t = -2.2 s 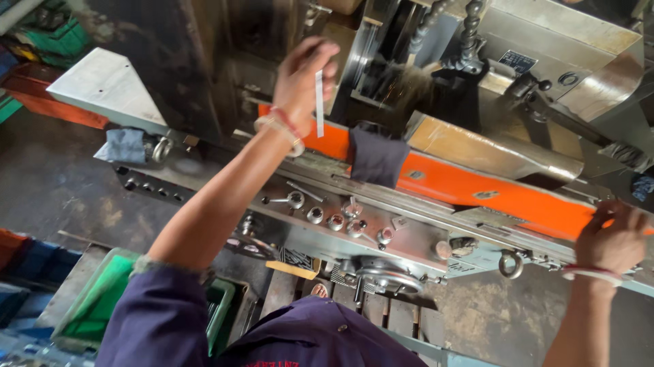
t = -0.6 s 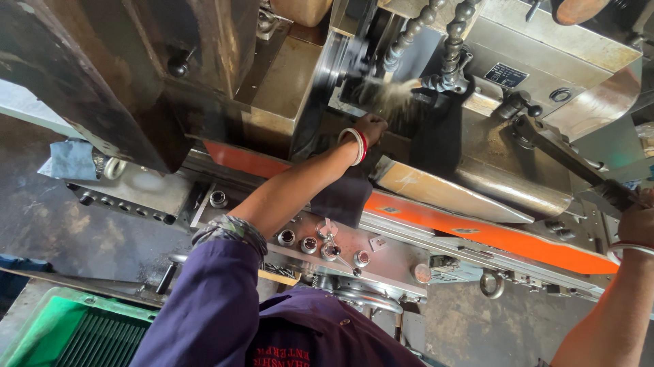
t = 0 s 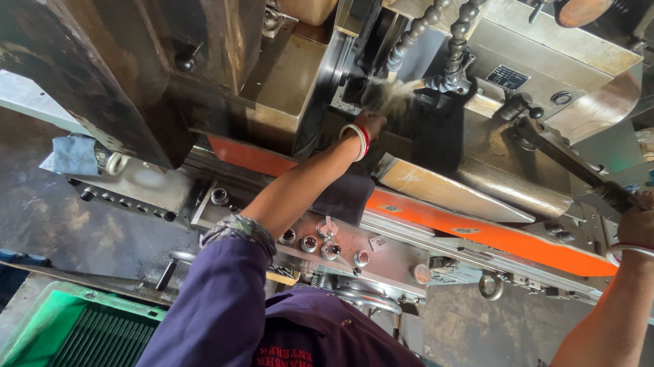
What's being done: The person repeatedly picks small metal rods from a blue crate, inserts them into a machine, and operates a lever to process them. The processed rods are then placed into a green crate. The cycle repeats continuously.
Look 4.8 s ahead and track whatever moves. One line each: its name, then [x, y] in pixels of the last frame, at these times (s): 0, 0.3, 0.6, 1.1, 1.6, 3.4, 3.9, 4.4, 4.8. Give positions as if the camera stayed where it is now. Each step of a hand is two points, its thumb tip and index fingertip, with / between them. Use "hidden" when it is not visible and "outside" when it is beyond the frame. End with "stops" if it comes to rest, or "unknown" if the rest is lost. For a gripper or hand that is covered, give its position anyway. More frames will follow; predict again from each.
long machine lever with dark grip: hidden hidden [568, 167] [567, 168] [566, 170] [560, 168] [552, 172] [539, 164] hidden
small steel rod: hidden [394, 142] [394, 125] [393, 124] [389, 126] [372, 108] [382, 93] [380, 94] hidden
small steel rod: hidden [392, 89] [400, 92] [403, 95] [397, 93] hidden [366, 97] [367, 104] [342, 106]
metal drive dog clamp: hidden hidden hidden hidden [362, 84] hidden [345, 97] [342, 97] [343, 92]
left hand: [393, 113]/[389, 114] [403, 82]/[405, 91] [391, 65]/[394, 75] [389, 69]/[392, 80] [388, 72]/[386, 90] [363, 85]/[366, 87] [357, 76]/[357, 74] [356, 79]/[359, 80] [346, 111]/[337, 98]

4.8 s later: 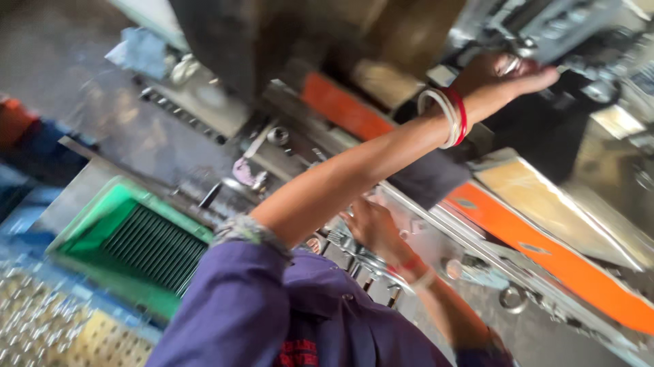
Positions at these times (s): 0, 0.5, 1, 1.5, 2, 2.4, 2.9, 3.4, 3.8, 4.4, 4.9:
small steel rod: [508, 67] [174, 201] [116, 242] [77, 268] hidden hidden hidden hidden hidden hidden hidden
small steel rod: hidden hidden hidden hidden hidden [146, 286] [109, 309] [59, 325] [118, 296] [108, 294] [105, 360]
metal drive dog clamp: [522, 50] [149, 145] [77, 202] [25, 247] hidden hidden hidden [31, 328] [103, 281] [113, 295] [103, 313]
thin hex key: hidden hidden [116, 197] hidden hidden hidden hidden hidden [127, 313] [176, 293] [113, 311]
left hand: [516, 75]/[500, 55] [169, 126]/[174, 137] [88, 179]/[102, 192] [33, 216]/[57, 231] [25, 344]/[24, 356] [48, 354]/[58, 352] outside [1, 309]/[29, 315] [78, 263]/[96, 260] [119, 268]/[136, 279] [97, 287]/[115, 300]
right hand: [347, 214]/[352, 197] [238, 191]/[245, 176] [127, 193]/[132, 212] [81, 251]/[82, 247] [162, 277]/[158, 278] [148, 289]/[143, 286] [109, 321]/[107, 312] [73, 337]/[95, 326] [135, 323]/[148, 313] [189, 293]/[190, 285] [128, 333]/[110, 333]

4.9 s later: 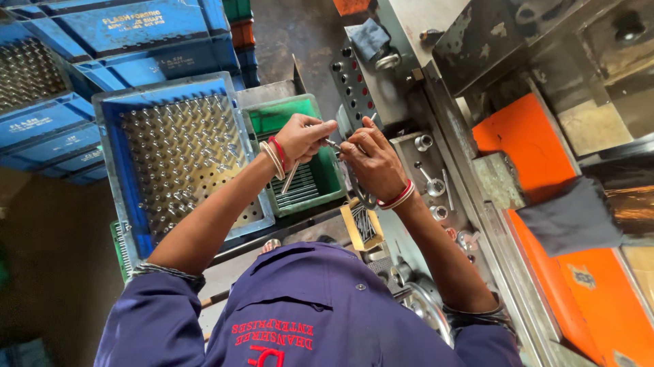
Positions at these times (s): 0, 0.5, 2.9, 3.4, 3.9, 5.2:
small steel rod: [293, 171] [304, 116] hidden hidden [613, 217] [640, 220]
metal drive dog clamp: [323, 140] [309, 114] hidden hidden hidden hidden
left hand: [334, 122]/[327, 140] [333, 108]/[321, 130] outside [645, 220]/[646, 220] outside outside
right hand: [342, 156]/[341, 145] [331, 148]/[338, 176] outside outside outside outside

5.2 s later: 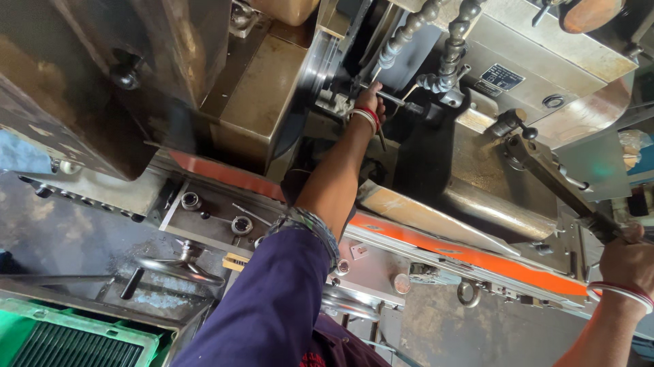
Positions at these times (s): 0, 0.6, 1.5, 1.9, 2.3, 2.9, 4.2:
small steel rod: [391, 99] [388, 96] [367, 97] [358, 98] [361, 98] [380, 121] outside
small steel rod: [380, 135] [381, 132] [377, 129] [381, 97] [382, 93] hidden hidden
metal drive dog clamp: [359, 88] [359, 88] [343, 101] [337, 96] [337, 97] [380, 87] outside
left hand: [382, 74]/[383, 91] [376, 68]/[384, 82] [355, 87]/[370, 95] [359, 72]/[362, 72] [355, 72]/[356, 70] [399, 110]/[408, 94] outside

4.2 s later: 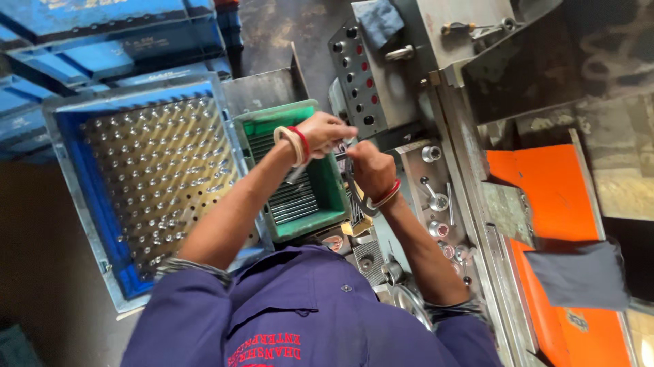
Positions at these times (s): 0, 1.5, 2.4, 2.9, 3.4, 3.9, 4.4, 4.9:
small steel rod: hidden [240, 196] [286, 181] [252, 224] [288, 193] [233, 185] [308, 259] [306, 293]
metal drive dog clamp: [338, 138] [202, 182] [289, 178] [287, 189] [293, 191] [235, 182] [326, 230] [334, 269]
thin hex key: hidden [247, 189] [317, 222] [305, 217] hidden hidden hidden [385, 330]
left hand: [356, 127]/[345, 141] [217, 183]/[210, 197] [309, 181]/[299, 178] [309, 184]/[301, 199] [318, 192]/[308, 207] [235, 167]/[241, 165] [324, 243]/[336, 225] [322, 289]/[350, 267]
right hand: [355, 146]/[357, 153] [253, 205]/[254, 193] [313, 226]/[316, 228] [310, 227]/[311, 217] [316, 233]/[324, 260] [378, 315]/[372, 329] [367, 346]/[357, 358] [355, 326]/[369, 320]

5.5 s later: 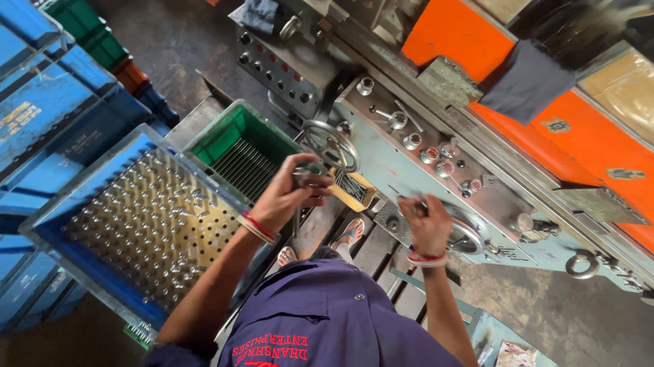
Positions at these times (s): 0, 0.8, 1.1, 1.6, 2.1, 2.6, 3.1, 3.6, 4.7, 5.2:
small steel rod: hidden hidden hidden hidden hidden [615, 14] [612, 17] [609, 17] hidden [587, 12]
small steel rod: [297, 207] hidden hidden [554, 69] [573, 60] [593, 50] [586, 52] [585, 51] hidden [605, 8]
metal drive dog clamp: hidden hidden hidden hidden hidden hidden hidden outside [555, 3] [556, 7]
metal drive dog clamp: [305, 174] outside hidden hidden hidden hidden hidden hidden hidden outside
left hand: [306, 190]/[310, 161] [522, 0]/outside outside [596, 9]/[595, 15] [601, 21]/[593, 28] outside/[618, 1] outside outside outside/[579, 2] outside
right hand: [403, 204]/[411, 206] outside outside outside outside outside outside outside outside outside

